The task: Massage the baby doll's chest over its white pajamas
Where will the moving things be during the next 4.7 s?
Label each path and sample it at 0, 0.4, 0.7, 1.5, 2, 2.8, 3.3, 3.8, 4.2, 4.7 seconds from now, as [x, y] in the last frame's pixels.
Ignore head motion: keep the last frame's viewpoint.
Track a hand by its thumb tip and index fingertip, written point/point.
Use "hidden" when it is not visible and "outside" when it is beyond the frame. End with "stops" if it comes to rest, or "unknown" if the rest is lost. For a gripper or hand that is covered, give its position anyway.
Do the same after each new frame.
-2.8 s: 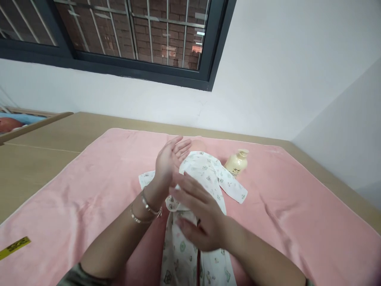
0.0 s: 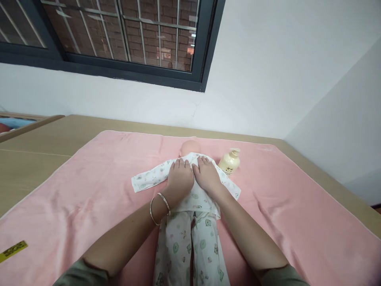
right hand: [194, 163]/[198, 157] [194, 163]/[195, 158] [193, 166]/[195, 160] [190, 169]/[193, 160] [192, 164]/[196, 158] [190, 172]/[190, 162] [192, 164]/[195, 156] [193, 166]/[195, 158] [198, 161]/[196, 160] [195, 162]/[197, 158]

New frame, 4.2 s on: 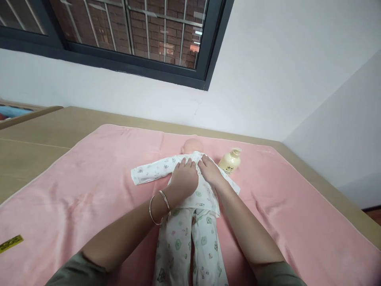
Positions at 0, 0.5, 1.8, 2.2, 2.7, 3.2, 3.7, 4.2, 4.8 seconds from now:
left hand: [194, 171]/[195, 163] [191, 169]/[190, 164] [182, 152]/[183, 152] [184, 162]/[185, 167] [180, 202]/[178, 201] unknown
right hand: [199, 159]/[197, 158] [197, 161]/[198, 157] [189, 164]/[190, 153] [190, 166]/[189, 160] [201, 194]/[206, 197] [201, 213]/[208, 212] [196, 203]/[200, 202] [217, 184]/[214, 184] [235, 150]/[231, 145]

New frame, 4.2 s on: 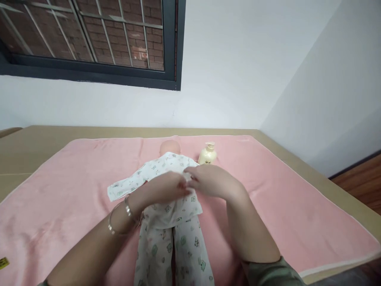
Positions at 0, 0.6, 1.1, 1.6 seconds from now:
left hand: [190, 191]/[180, 197] [190, 132]/[203, 136] [184, 149]/[197, 154] [166, 143]/[185, 147]
right hand: [189, 180]/[189, 180] [207, 144]/[204, 140] [204, 140]/[204, 145] [185, 140]/[192, 130]

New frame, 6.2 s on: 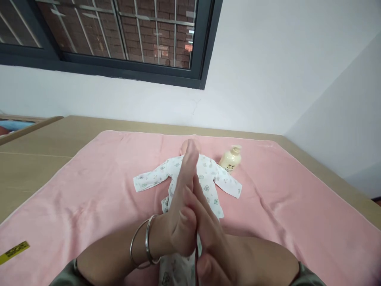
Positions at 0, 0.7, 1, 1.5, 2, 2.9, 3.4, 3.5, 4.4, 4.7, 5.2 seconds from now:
left hand: [191, 210]/[194, 146] [182, 158]/[184, 150] [186, 159]/[187, 153] [184, 157]/[188, 154] [183, 159]/[187, 153] [180, 157]/[184, 155] [181, 157]/[184, 154] [181, 158]/[184, 154] [182, 158]/[184, 153] [184, 161]/[184, 152] [190, 165]/[189, 155]
right hand: [181, 274]/[189, 192] [188, 173]/[183, 159] [189, 164]/[186, 156] [187, 166]/[187, 158] [189, 165]/[190, 154] [188, 168]/[185, 159] [187, 171]/[184, 160] [190, 166]/[189, 155] [187, 173]/[186, 159] [192, 161]/[198, 153] [196, 160]/[199, 155]

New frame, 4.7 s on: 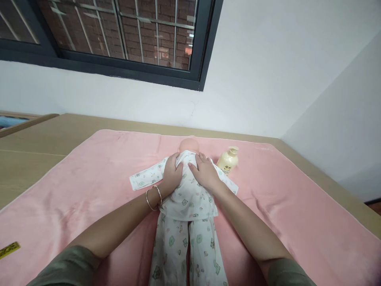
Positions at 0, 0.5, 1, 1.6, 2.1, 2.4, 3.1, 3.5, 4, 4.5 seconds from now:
left hand: [181, 161]/[181, 152] [186, 165]/[186, 156] [188, 166]/[187, 157] [189, 167]/[187, 157] [189, 168]/[187, 157] [185, 159]/[185, 154] [184, 159]/[183, 157] [185, 161]/[185, 158] [184, 160]/[184, 155] [186, 163]/[185, 155]
right hand: [189, 162]/[196, 153] [193, 160]/[197, 155] [192, 161]/[195, 155] [193, 160]/[195, 153] [193, 161]/[190, 156] [190, 168]/[190, 161] [190, 166]/[192, 158] [191, 163]/[193, 154] stops

